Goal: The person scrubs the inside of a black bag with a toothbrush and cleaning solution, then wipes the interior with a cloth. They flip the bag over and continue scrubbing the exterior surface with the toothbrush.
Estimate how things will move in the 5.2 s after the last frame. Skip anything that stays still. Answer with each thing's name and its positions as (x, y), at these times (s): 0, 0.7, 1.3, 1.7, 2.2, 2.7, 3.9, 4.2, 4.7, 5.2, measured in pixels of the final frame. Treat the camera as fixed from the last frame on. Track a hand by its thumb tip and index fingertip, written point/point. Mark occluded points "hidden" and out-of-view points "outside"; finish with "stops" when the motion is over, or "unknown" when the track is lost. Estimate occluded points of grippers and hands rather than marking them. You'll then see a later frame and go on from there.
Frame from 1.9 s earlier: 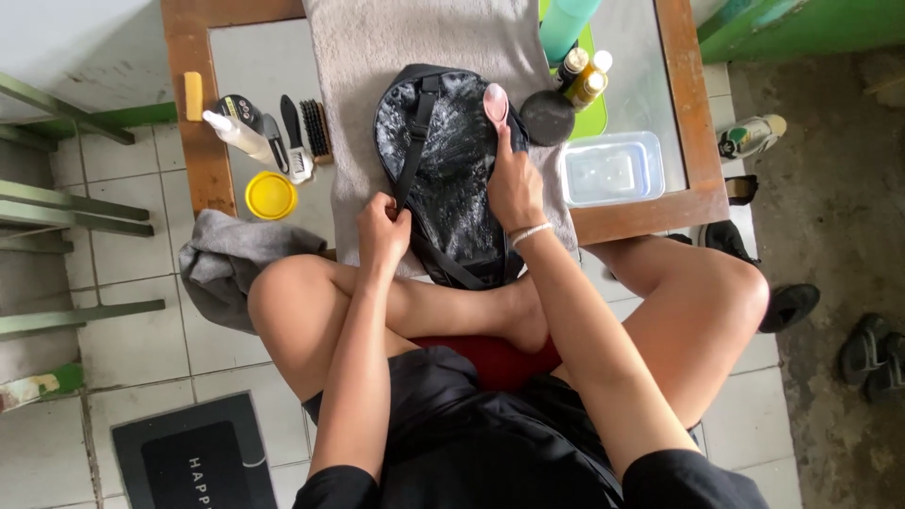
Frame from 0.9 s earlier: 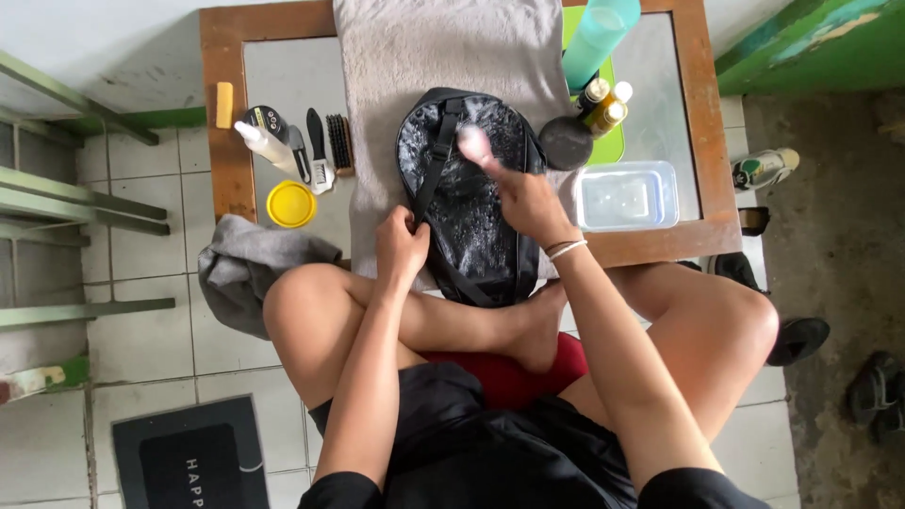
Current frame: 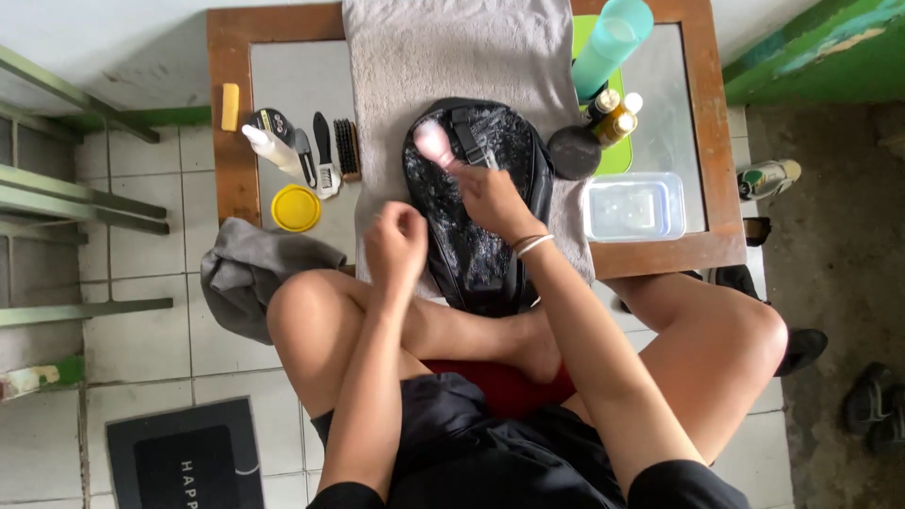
pink toothbrush: (455, 165) (636, 180) (725, 6) outside (635, 33) (635, 33) (635, 33) (635, 33) (635, 33) hidden
gray cloth: (246, 269) (246, 269) (246, 269) (246, 269) (261, 256) (223, 308) (547, 338) (531, 314) (557, 290) (562, 298)
left hand: (421, 222)/(420, 222) (412, 226)/(411, 217) (412, 227)/(408, 218) (412, 229)/(408, 218) (256, 271)/(210, 278) (199, 327)/(192, 326) (564, 421)/(528, 321) (524, 303)/(514, 282) (573, 337)/(561, 315) (517, 225)/(484, 214)
right hand: (468, 186)/(456, 171) (657, 193)/(644, 192) (717, 10)/(710, 10) (630, 8)/(635, 12) (696, 70)/(693, 33) (654, 195)/(641, 185) (561, 242)/(547, 248) (567, 245)/(548, 219) (566, 229)/(558, 213) (595, 218)/(583, 209)

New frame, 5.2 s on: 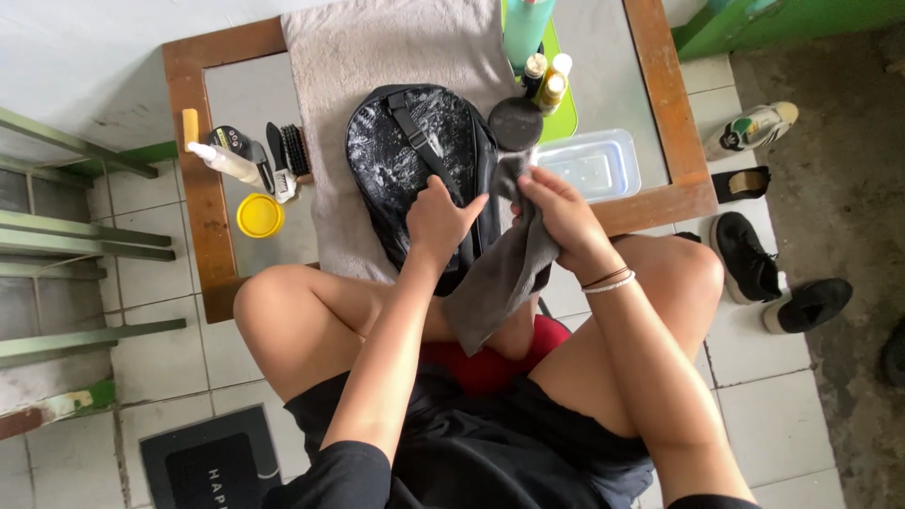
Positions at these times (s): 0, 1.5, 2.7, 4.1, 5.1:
gray cloth: (509, 262) (503, 259) (513, 241) (512, 246) (480, 221)
left hand: (467, 196)/(435, 191) (364, 200)/(361, 187) (369, 203)/(361, 187) (370, 207)/(359, 177) (381, 191)/(374, 172)
right hand: (527, 176)/(519, 170) (439, 258)/(430, 256) (446, 216)/(431, 202) (472, 173)/(467, 160) (395, 204)/(382, 195)

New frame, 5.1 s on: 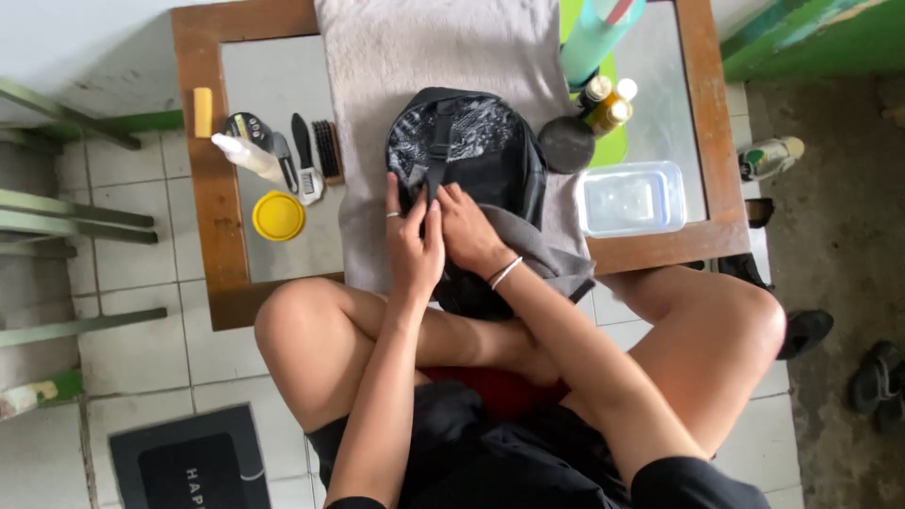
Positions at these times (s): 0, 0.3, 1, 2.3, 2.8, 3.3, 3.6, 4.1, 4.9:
gray cloth: (534, 247) (507, 198) (499, 185) (561, 233) (550, 227) (541, 213) (537, 203) (545, 211) (562, 245)
left hand: (436, 204)/(429, 182) (441, 207)/(441, 183) (441, 198)/(440, 175) (420, 193)/(420, 169) stops
right hand: (441, 216)/(427, 204) (423, 152)/(410, 128) (419, 165)/(400, 142) (494, 194)/(486, 163) (472, 189)/(459, 169) (445, 178)/(440, 177) (437, 171)/(423, 159) (449, 181)/(436, 171) (489, 197)/(487, 159)

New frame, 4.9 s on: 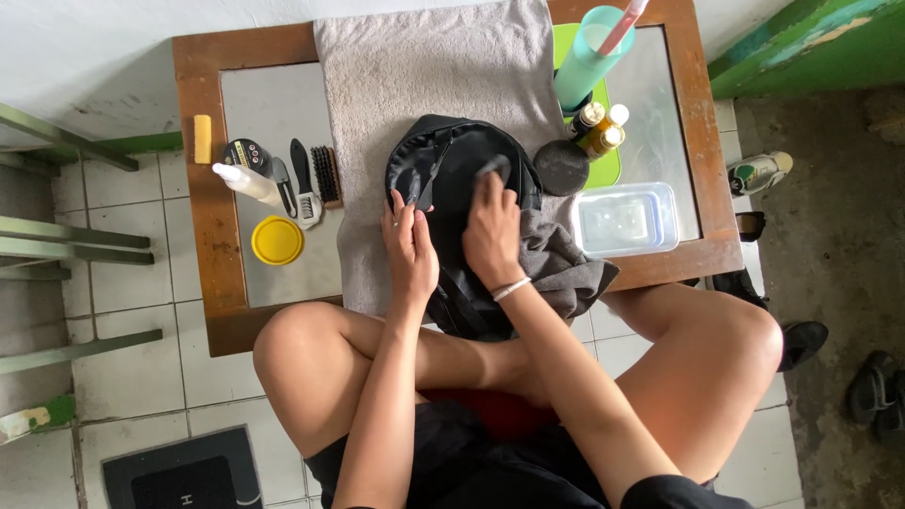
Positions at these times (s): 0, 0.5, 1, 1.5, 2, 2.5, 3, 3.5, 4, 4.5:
gray cloth: (552, 257) (557, 263) (583, 307) (604, 350) (506, 461) (250, 403) (262, 314) (332, 468) stops
black sling bag: (460, 223) (459, 224) (463, 220) (478, 239) (478, 239) (458, 222) (461, 218) (480, 234) (451, 208) (495, 122)
left hand: (421, 212)/(431, 209) (417, 211)/(424, 206) (414, 215)/(417, 203) (565, 362)/(549, 304) (391, 321)/(373, 303) (200, 338)/(171, 326) (264, 315)/(244, 302) (337, 299)/(320, 277) (305, 168)/(281, 111) (391, 247)/(407, 215)
right hand: (481, 213)/(477, 177) (476, 215)/(464, 182) (511, 309)/(484, 304) (575, 267)/(565, 237) (486, 344)/(475, 339) (521, 271)/(539, 243) (516, 259)/(518, 243) (526, 315)/(522, 292) (614, 218)/(662, 158) (588, 182)/(563, 157)

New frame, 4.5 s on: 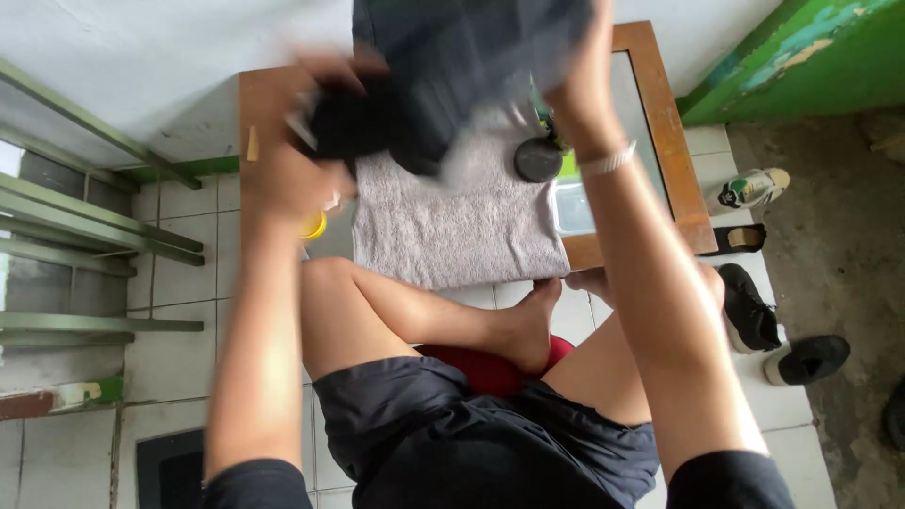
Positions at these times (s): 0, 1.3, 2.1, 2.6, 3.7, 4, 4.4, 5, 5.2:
black sling bag: (445, 71) (446, 163) (447, 175) (457, 174) (393, 193) (410, 202) (449, 186) (451, 191) (444, 193)
left hand: (348, 122)/(344, 70) (380, 36)/(381, 39) (400, 112)/(394, 128) (389, 124)/(400, 132) (411, 239)/(329, 225) (392, 160)/(381, 155) (414, 178)/(431, 148) (407, 244)/(417, 209) (366, 118)/(329, 119)
right hand: (525, 121)/(511, 109) (547, 222)/(537, 197) (535, 213)/(530, 192) (527, 206)/(547, 181) (397, 152)/(395, 146) (409, 145)/(413, 127) (515, 206)/(499, 175) (519, 217)/(507, 213) (513, 222)/(508, 221)

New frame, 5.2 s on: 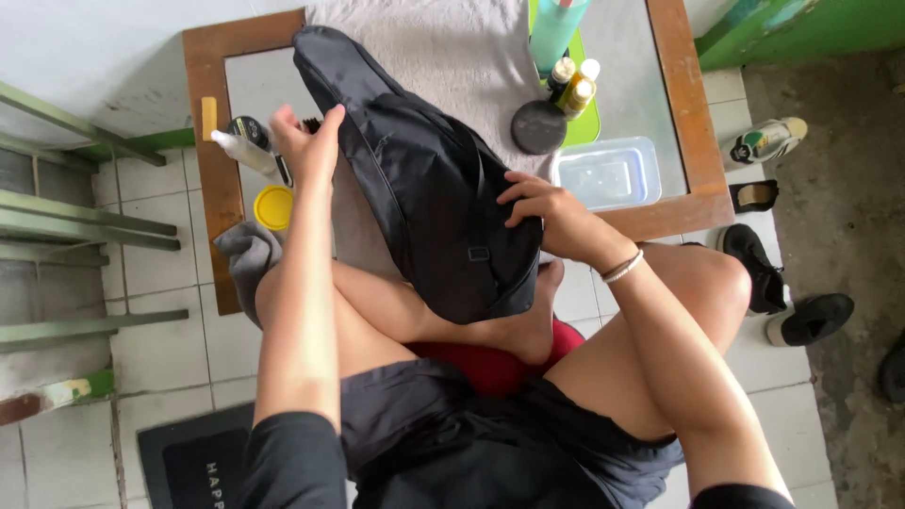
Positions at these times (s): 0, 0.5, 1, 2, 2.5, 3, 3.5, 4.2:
black sling bag: (438, 191) (420, 156) (426, 142) (426, 179) (428, 185) (424, 178) (429, 184) (432, 179)
left hand: (345, 107)/(302, 108) (343, 73)/(332, 35) (493, 247)/(473, 193) (416, 270)/(407, 216) (379, 185)/(368, 215) (375, 181)/(368, 199) (386, 183)/(362, 179) (423, 208)/(399, 154)
right hand: (517, 229)/(512, 229) (528, 225)/(501, 221) (486, 205)/(489, 165) (475, 172)/(468, 166) (472, 147)/(489, 159) (473, 135)/(484, 141) (473, 135)/(480, 119) (472, 153)/(453, 136)

